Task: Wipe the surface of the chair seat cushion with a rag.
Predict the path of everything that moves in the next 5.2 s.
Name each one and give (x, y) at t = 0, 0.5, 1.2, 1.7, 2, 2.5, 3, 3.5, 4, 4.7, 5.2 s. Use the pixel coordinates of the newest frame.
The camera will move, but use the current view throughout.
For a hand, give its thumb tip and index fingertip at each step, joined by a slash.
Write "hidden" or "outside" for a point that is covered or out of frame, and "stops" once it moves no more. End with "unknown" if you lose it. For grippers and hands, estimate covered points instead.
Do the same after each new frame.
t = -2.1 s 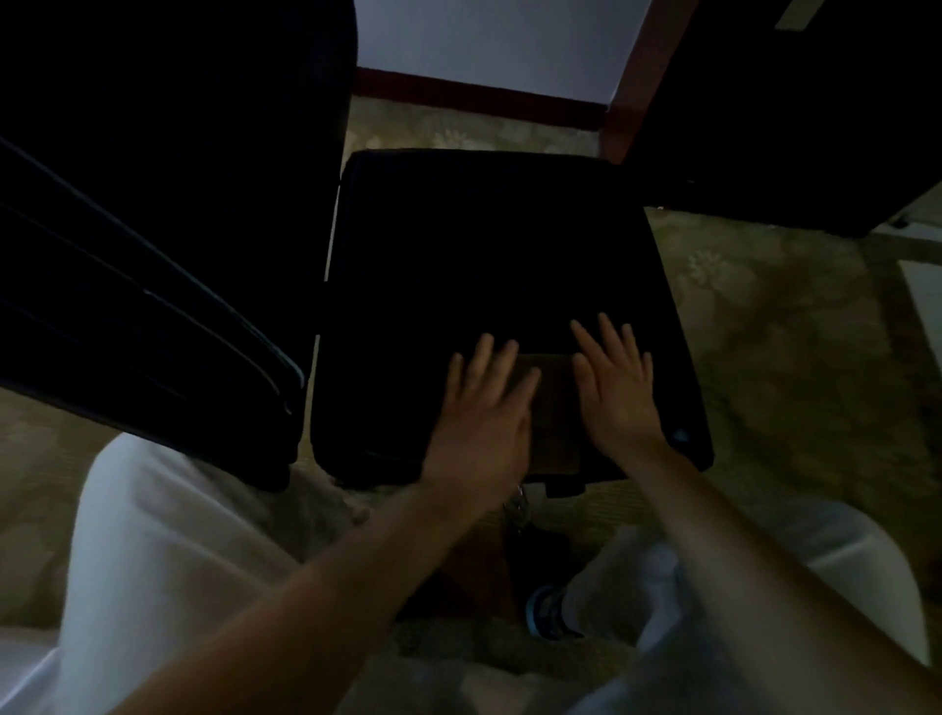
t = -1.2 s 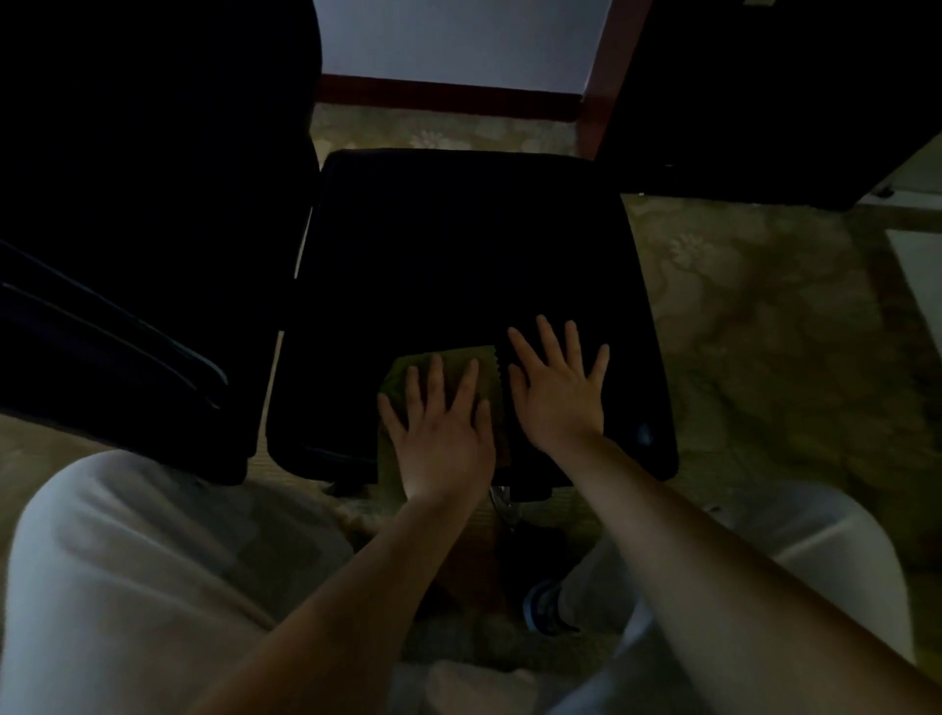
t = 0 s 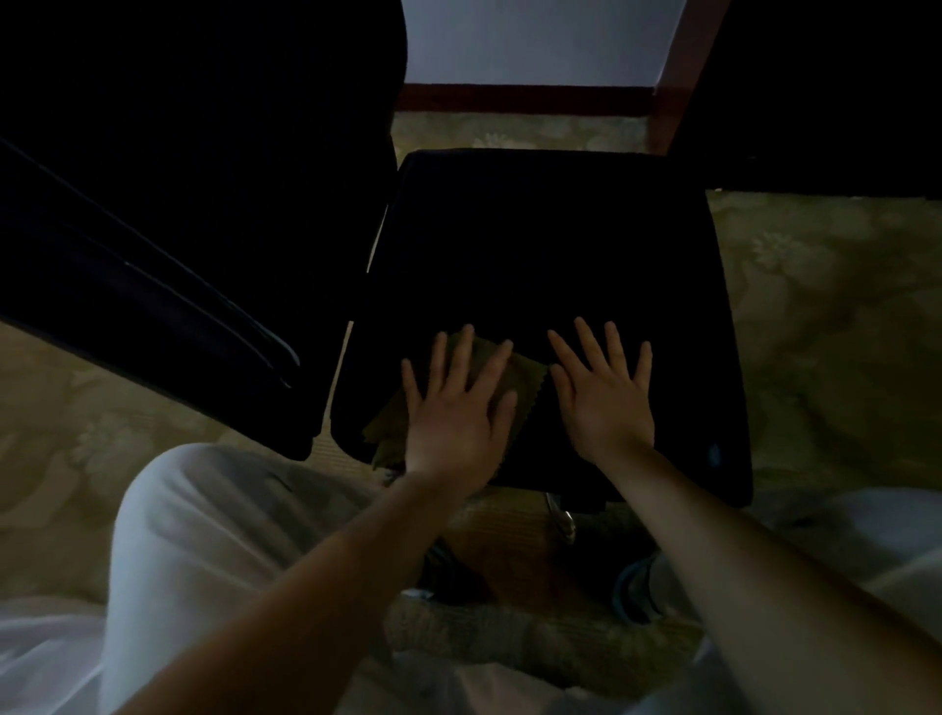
green cleaning rag: (456, 401) (456, 435) (433, 428) (423, 429) (428, 427) (394, 415) (398, 407) (389, 405) (399, 384) (403, 391) (400, 397)
left hand: (510, 393)/(503, 340) (508, 452)/(491, 404) (484, 437)/(470, 391) (469, 439)/(458, 392) (476, 435)/(461, 385) (422, 429)/(425, 377) (434, 415)/(383, 373) (427, 423)/(406, 375) (431, 404)/(408, 342) (444, 391)/(387, 344) (442, 405)/(388, 350)
right hand: (559, 367)/(559, 327) (555, 372)/(561, 327) (515, 384)/(531, 333) stops

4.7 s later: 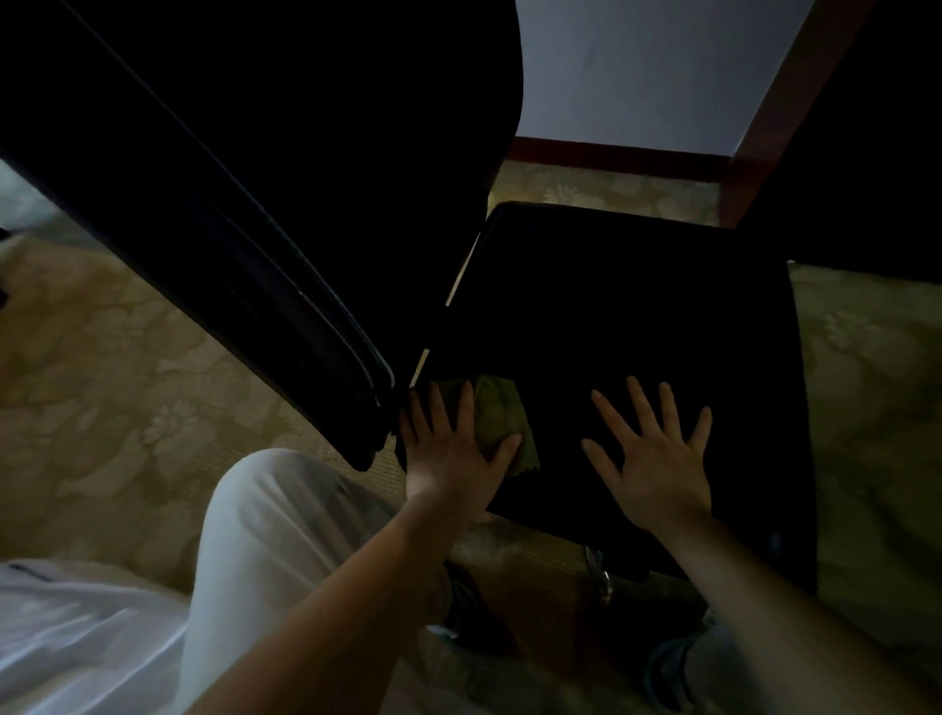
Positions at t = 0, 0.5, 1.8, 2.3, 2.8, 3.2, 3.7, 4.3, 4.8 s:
green cleaning rag: (473, 426) (470, 432) (471, 413) (474, 397) (478, 388) (481, 407) (485, 386) (485, 387) (481, 381)
left hand: (513, 433)/(461, 379) (511, 446)/(462, 385) (514, 430)/(478, 365) (515, 410)/(480, 352) (518, 398)/(480, 341) (518, 415)/(479, 363) (523, 395)/(488, 342) (527, 399)/(505, 342) (522, 394)/(496, 339)
right hand: (592, 436)/(604, 395) (586, 436)/(602, 392) (535, 391)/(539, 349) (539, 389)/(537, 353) (538, 393)/(537, 360) (545, 362)/(547, 332) (545, 363)/(542, 336) (558, 360)/(556, 338) (557, 360)/(556, 336)

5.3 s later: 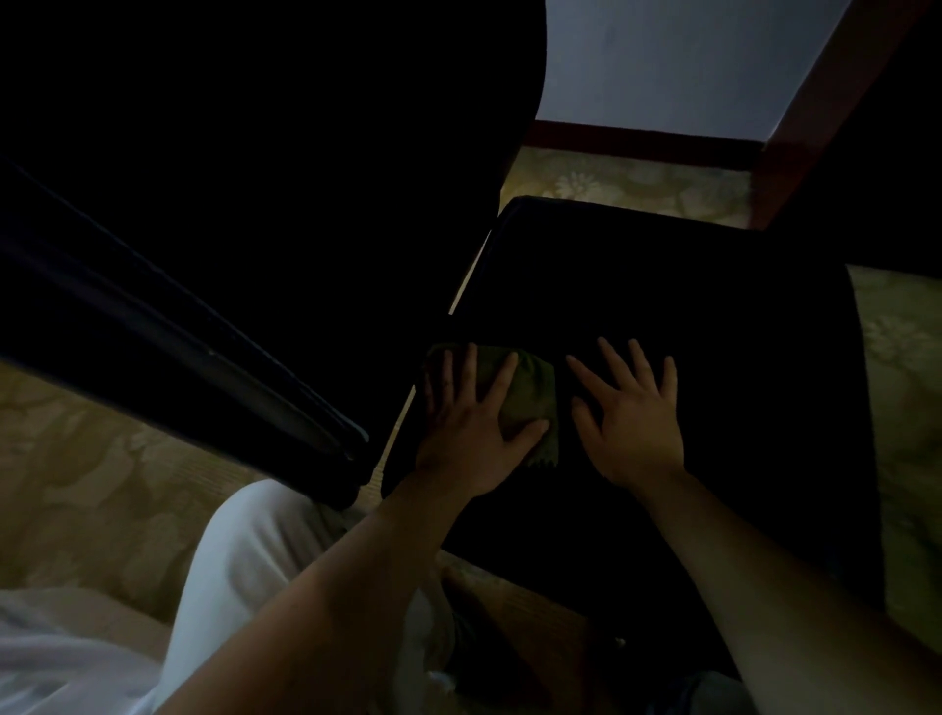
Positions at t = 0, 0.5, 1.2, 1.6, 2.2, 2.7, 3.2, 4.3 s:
green cleaning rag: (490, 404) (489, 412) (488, 417) (491, 391) (495, 383) (510, 361) (511, 356) (513, 347)
left hand: (539, 420)/(508, 350) (538, 426)/(504, 356) (535, 430)/(493, 364) (540, 401)/(499, 335) (542, 396)/(503, 330) (557, 371)/(516, 313) (564, 367)/(518, 300) (563, 363)/(529, 290)
right hand: (575, 395)/(575, 357) (576, 397)/(576, 358) (572, 357)/(573, 319) (574, 363)/(569, 321) (573, 363)/(569, 325) (580, 360)/(570, 326) (583, 357)/(573, 327) (590, 324)/(597, 284)

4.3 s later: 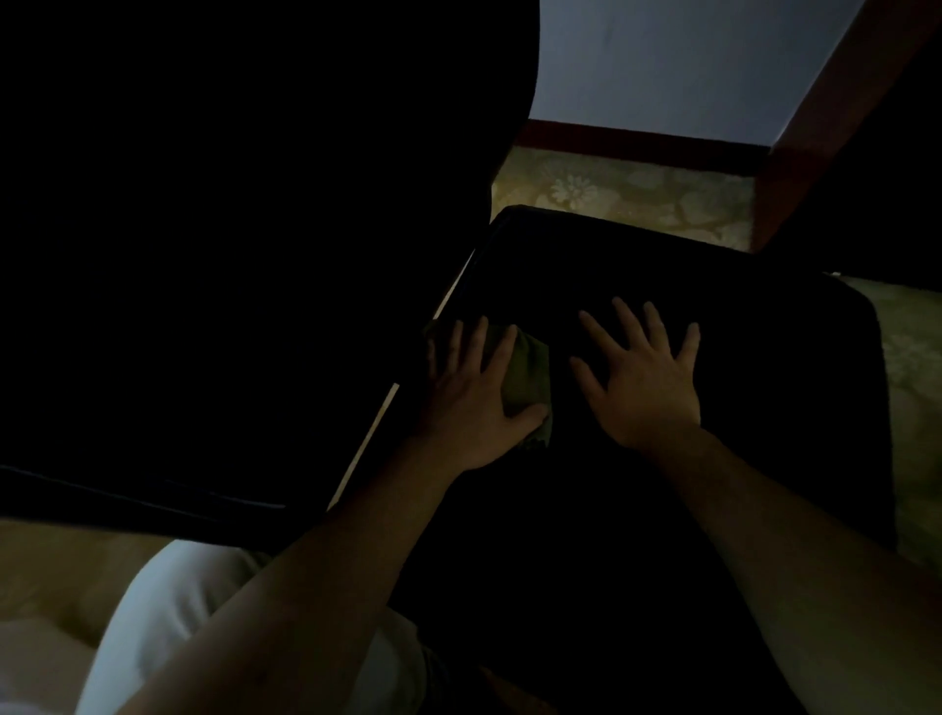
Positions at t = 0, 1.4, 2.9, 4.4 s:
green cleaning rag: (489, 382) (502, 350) (515, 324) (531, 294)
left hand: (543, 401)/(508, 316) (549, 375)/(533, 295) (570, 333)/(541, 271) (592, 304)/(562, 248)
right hand: (575, 358)/(584, 311) (574, 347)/(573, 300) (583, 338)/(587, 313) (613, 308)/(616, 273)

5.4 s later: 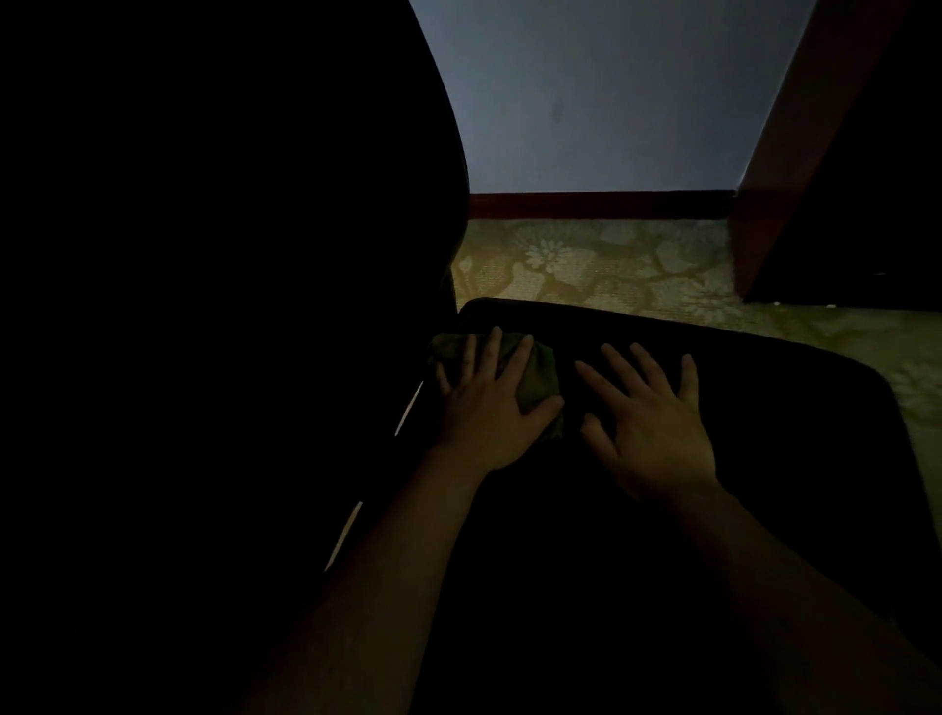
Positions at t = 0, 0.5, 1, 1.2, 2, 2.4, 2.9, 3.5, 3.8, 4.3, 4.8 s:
green cleaning rag: (496, 383) (499, 374) (506, 349) (504, 354) (505, 334) (517, 335) (511, 448) (490, 699) (490, 699) (568, 705) outside
black swivel office chair: (428, 461) (428, 461) (428, 461) (428, 461) (428, 461) (428, 461) (428, 461) (428, 461) (416, 502) (440, 516) (391, 549)
left hand: (558, 393)/(526, 332) (561, 385)/(529, 323) (563, 358)/(532, 301) (567, 361)/(527, 305) (561, 329)/(532, 292) (550, 300)/(556, 303) (561, 452)/(549, 388) outside/(429, 653) outside/(454, 706) outside outside
right hand: (582, 414)/(581, 364) (593, 390)/(600, 353) (590, 392)/(593, 353) (586, 394)/(591, 354) (583, 391)/(585, 355) (591, 392)/(602, 347) (615, 441)/(631, 379) outside outside (477, 698)/(503, 603) outside/(544, 642)

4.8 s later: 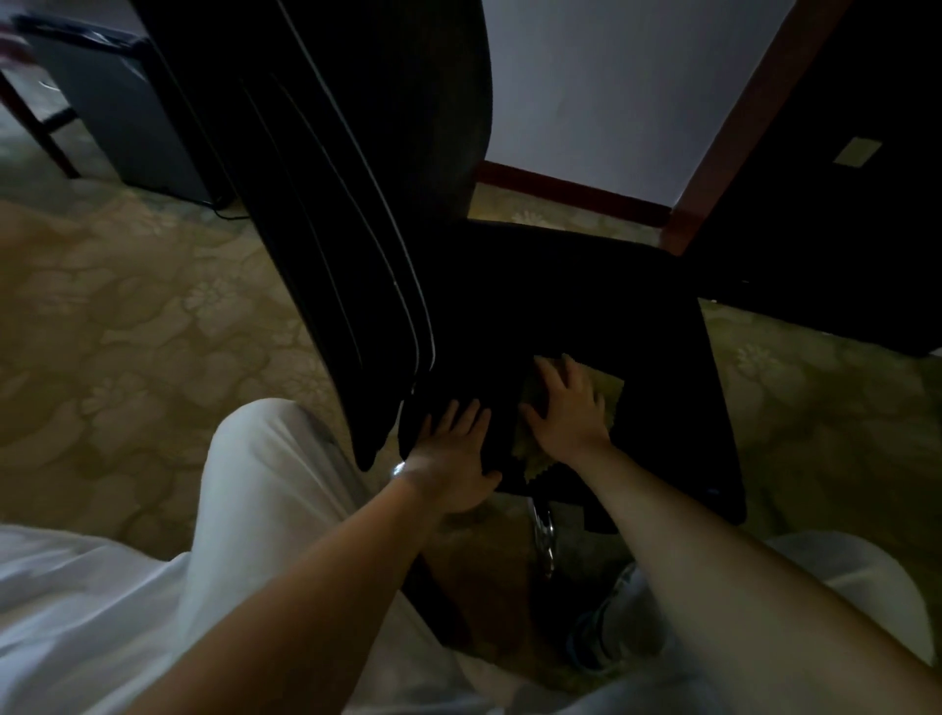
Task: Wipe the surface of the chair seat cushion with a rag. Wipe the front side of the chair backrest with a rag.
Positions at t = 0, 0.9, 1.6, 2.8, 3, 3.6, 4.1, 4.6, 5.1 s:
green cleaning rag: (570, 413) (496, 269) (322, 40) outside outside outside outside outside (317, 22)
black swivel office chair: (458, 318) (423, 269) (370, 181) (369, 130) (374, 139) (388, 163) (377, 152) (385, 155) (401, 168)
left hand: (499, 466)/(483, 401) (402, 287)/(382, 159) outside outside outside (225, 76)/outside (228, 93)/outside (231, 109)/outside (224, 151)/outside
right hand: (523, 401)/(539, 363) (531, 224)/(497, 209) (313, 77)/outside outside outside outside outside outside (298, 27)/outside

